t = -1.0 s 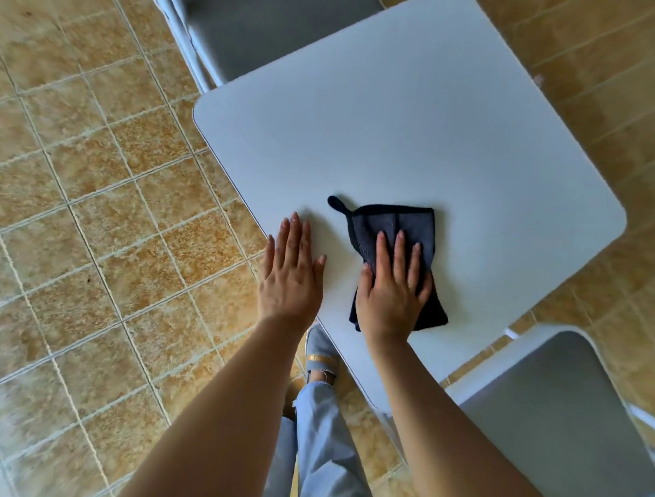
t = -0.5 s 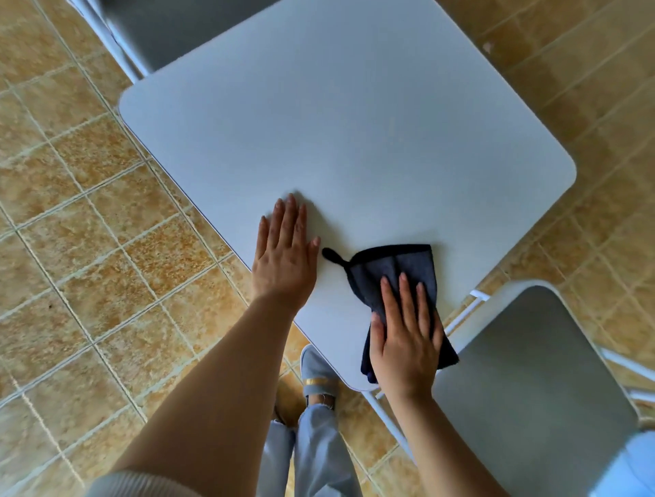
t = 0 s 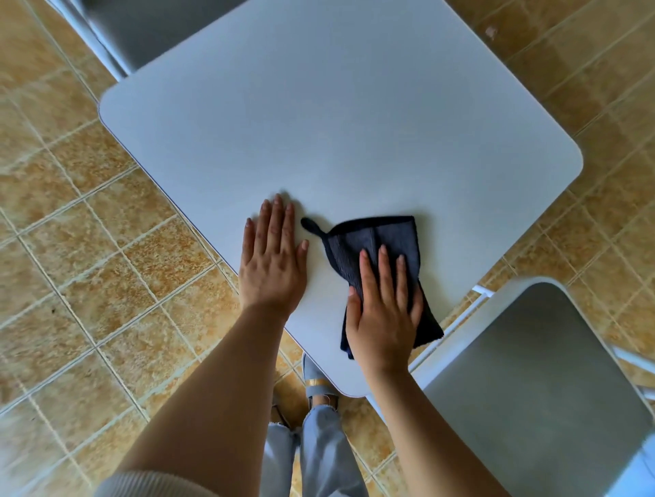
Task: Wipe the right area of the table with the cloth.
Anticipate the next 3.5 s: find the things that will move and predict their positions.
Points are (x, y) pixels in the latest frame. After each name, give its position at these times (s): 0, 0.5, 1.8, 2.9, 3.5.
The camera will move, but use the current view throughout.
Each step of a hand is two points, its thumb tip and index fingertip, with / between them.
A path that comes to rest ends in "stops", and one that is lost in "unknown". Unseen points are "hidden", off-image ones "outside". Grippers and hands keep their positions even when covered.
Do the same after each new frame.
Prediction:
dark gray cloth with black trim: (382, 280) (402, 242) (486, 244) (414, 168) (335, 274)
left hand: (299, 238)/(281, 203) (298, 239)/(280, 204) (372, 206)/(361, 172) (351, 201)/(336, 170) (311, 283)/(296, 243)
right hand: (360, 286)/(372, 255) (374, 244)/(392, 219) (465, 245)/(483, 221) (384, 176)/(395, 149) (350, 295)/(358, 259)

